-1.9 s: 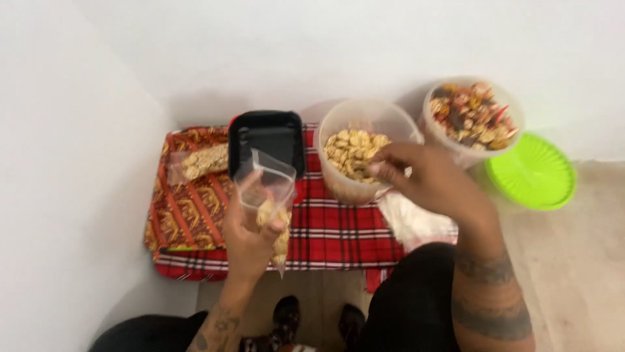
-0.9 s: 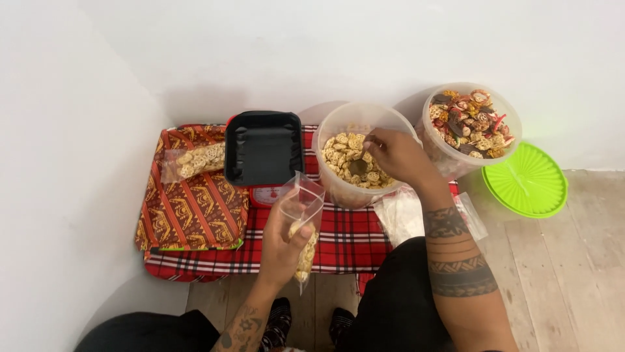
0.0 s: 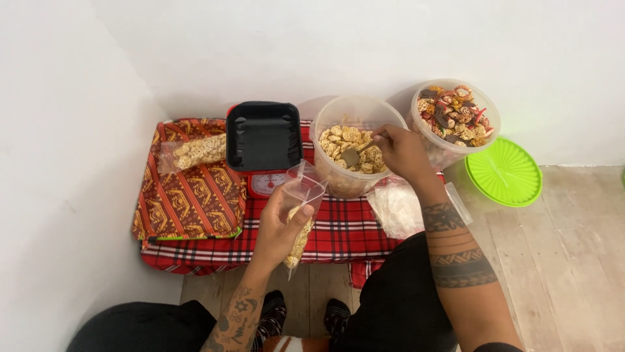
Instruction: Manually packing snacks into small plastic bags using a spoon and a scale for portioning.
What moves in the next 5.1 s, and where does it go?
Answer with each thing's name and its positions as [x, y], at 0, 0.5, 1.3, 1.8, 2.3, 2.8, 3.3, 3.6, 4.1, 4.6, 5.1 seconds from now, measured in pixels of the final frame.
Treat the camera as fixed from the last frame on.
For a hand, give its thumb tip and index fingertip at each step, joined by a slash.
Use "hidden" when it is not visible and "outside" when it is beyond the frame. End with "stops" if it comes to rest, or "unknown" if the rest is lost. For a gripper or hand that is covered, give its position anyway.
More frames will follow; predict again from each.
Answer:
clear zip bag of pale round snacks: [301, 215] [304, 214] [300, 211] [304, 216] [306, 221] [302, 222] [306, 215] [312, 215] [330, 215] [326, 210] [322, 209]
metal spoon: [366, 147] [365, 155] [360, 144] [357, 149] [379, 140] [348, 171] [318, 190] [325, 191] [343, 190] [343, 186] [338, 194]
left hand: [316, 204]/[306, 177] [329, 206]/[315, 180] [322, 209]/[305, 180] [325, 217]/[306, 189] [332, 222]/[313, 193] [327, 218]/[307, 189] [325, 224]/[300, 191] [322, 239]/[306, 187] [325, 242]/[323, 217] [325, 231]/[317, 201] [325, 232]/[318, 202]
right hand: [379, 142]/[374, 139] [380, 148]/[375, 144] [374, 135]/[371, 132] [369, 140]/[366, 139] [405, 126]/[399, 127] [368, 161]/[361, 155] [327, 183]/[319, 187] [347, 187]/[336, 187] [368, 182]/[361, 184] [367, 178]/[359, 179] [351, 192]/[340, 193]

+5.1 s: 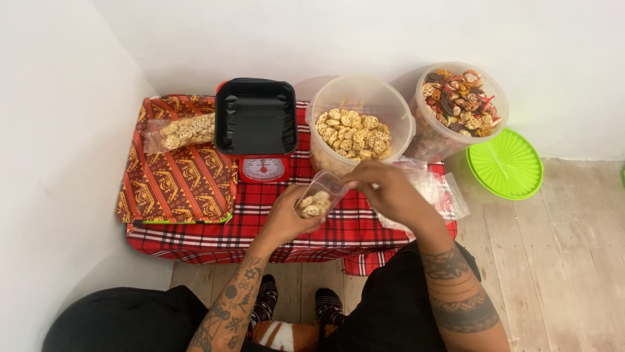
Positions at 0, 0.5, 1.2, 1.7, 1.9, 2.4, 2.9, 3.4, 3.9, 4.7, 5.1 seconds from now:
clear zip bag of pale round snacks: [319, 198] [318, 199] [313, 196] [316, 199] [315, 200] [324, 204] [353, 211] [360, 211] [357, 197] [344, 224] [337, 201]
metal spoon: [338, 184] [350, 171] [354, 166] [351, 178] [351, 176] [359, 173] [379, 176] [388, 172] [392, 153] [380, 177] [370, 157]
left hand: [321, 222]/[315, 191] [327, 220]/[321, 190] [327, 218]/[315, 184] [326, 220]/[318, 187] [325, 220]/[318, 189] [334, 222]/[324, 195] [365, 227]/[356, 197] [380, 217]/[370, 188] [376, 188]/[361, 174] [360, 222]/[338, 196] [350, 216]/[331, 178]
right hand: [351, 183]/[340, 183] [370, 157]/[366, 155] [389, 158]/[384, 158] [372, 172]/[365, 171] [372, 168]/[366, 168] [386, 162]/[379, 163] [400, 158]/[395, 160] [425, 130]/[405, 142] [448, 122]/[428, 130] [442, 151]/[411, 157] [409, 143]/[390, 140]

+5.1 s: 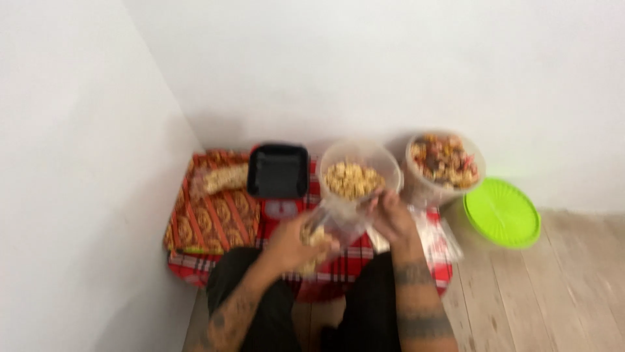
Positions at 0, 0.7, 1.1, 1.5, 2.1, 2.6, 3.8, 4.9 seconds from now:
clear zip bag of pale round snacks: [326, 238] [321, 234] [316, 233] [314, 232] [312, 235] [314, 228] [299, 224] [294, 211]
metal spoon: [359, 203] [351, 209] [354, 204] [361, 202] [346, 209] [346, 207] [345, 200] [358, 197]
left hand: [334, 249]/[324, 220] [331, 240]/[323, 219] [325, 228]/[321, 219] [323, 227]/[319, 220] [304, 211]/[315, 218] [300, 204]/[312, 218] [287, 201]/[296, 226] [272, 197]/[293, 208]
right hand: [390, 193]/[375, 191] [383, 193]/[370, 194] [387, 188]/[371, 193] [409, 183]/[385, 189] [387, 187]/[368, 196] [390, 185]/[362, 196] [384, 187]/[358, 191] [368, 192]/[365, 191]

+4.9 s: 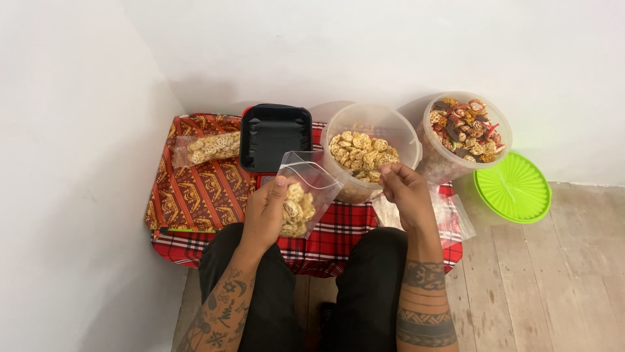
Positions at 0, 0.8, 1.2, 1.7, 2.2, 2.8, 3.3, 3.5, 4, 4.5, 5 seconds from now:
clear zip bag of pale round snacks: [304, 196] [297, 201] [285, 195] [295, 133] [264, 118] [267, 126] stops
metal spoon: [371, 174] [378, 178] [374, 180] [369, 183] [363, 186] [363, 186] [363, 186] [363, 186] [363, 186] hidden hidden
left hand: [276, 178]/[301, 190] [271, 189]/[297, 193] [252, 189]/[280, 180] [298, 150]/[294, 126] [270, 116]/[244, 106] [250, 130]/[254, 121] [296, 151]/[296, 117] [287, 142]/[297, 112] [289, 153]/[294, 114] [237, 133]/[234, 118] [241, 127]/[234, 122]
right hand: [385, 169]/[381, 168] [388, 171]/[393, 160] [325, 201]/[314, 193] [320, 153]/[318, 152] [289, 140]/[289, 126] [342, 117]/[339, 112] [318, 139]/[314, 116] [322, 153]/[319, 127] [317, 124]/[313, 102] [331, 123]/[314, 109] [311, 118]/[300, 108]

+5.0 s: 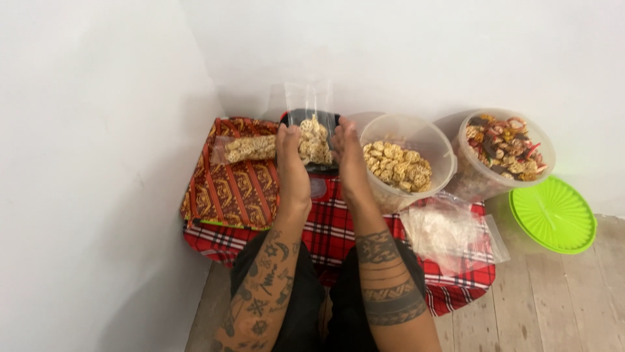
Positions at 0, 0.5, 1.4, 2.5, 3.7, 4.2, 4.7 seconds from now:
clear zip bag of pale round snacks: [311, 127] [311, 130] [316, 119] [327, 137] [340, 163] [352, 177] [355, 212]
metal spoon: hidden hidden hidden [397, 172] [393, 166] [414, 167] [416, 163]
left hand: [294, 126]/[282, 123] [293, 117]/[280, 122] [298, 118]/[282, 117] [359, 144]/[329, 118] [370, 173]/[348, 149] [378, 196]/[360, 164] [374, 222]/[364, 199]
right hand: [356, 124]/[343, 116] [344, 127]/[340, 119] [326, 141]/[333, 125] [400, 182]/[405, 155] [401, 165]/[395, 160] [434, 154]/[428, 161] [441, 154]/[435, 155]

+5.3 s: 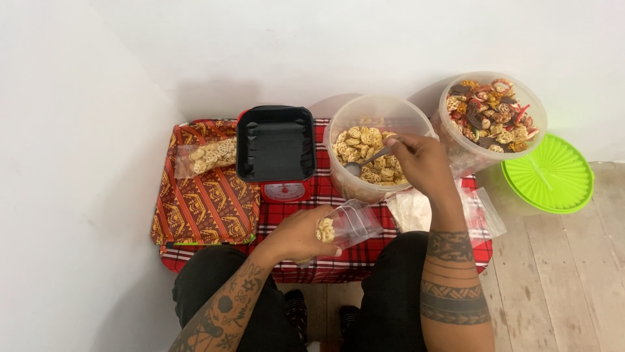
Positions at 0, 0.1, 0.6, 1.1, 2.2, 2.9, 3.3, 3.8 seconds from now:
clear zip bag of pale round snacks: [338, 228] [339, 226] [335, 224] [327, 225] [332, 215] [334, 217] [333, 214] [329, 213]
metal spoon: [374, 156] [377, 155] [375, 161] [393, 149] [359, 166] [350, 179] [351, 177] [351, 174]
left hand: [334, 256]/[335, 225] [335, 254]/[335, 224] [330, 250]/[330, 221] [341, 242]/[335, 215] [341, 228]/[338, 197] [347, 228]/[344, 198] [348, 225]/[343, 194] [344, 223]/[341, 194]
right hand: [392, 146]/[386, 148] [399, 140]/[395, 143] [387, 154]/[382, 151] [428, 133]/[415, 131] [381, 146]/[372, 151] [372, 156]/[364, 163] [374, 150]/[365, 157] [378, 149]/[369, 156]

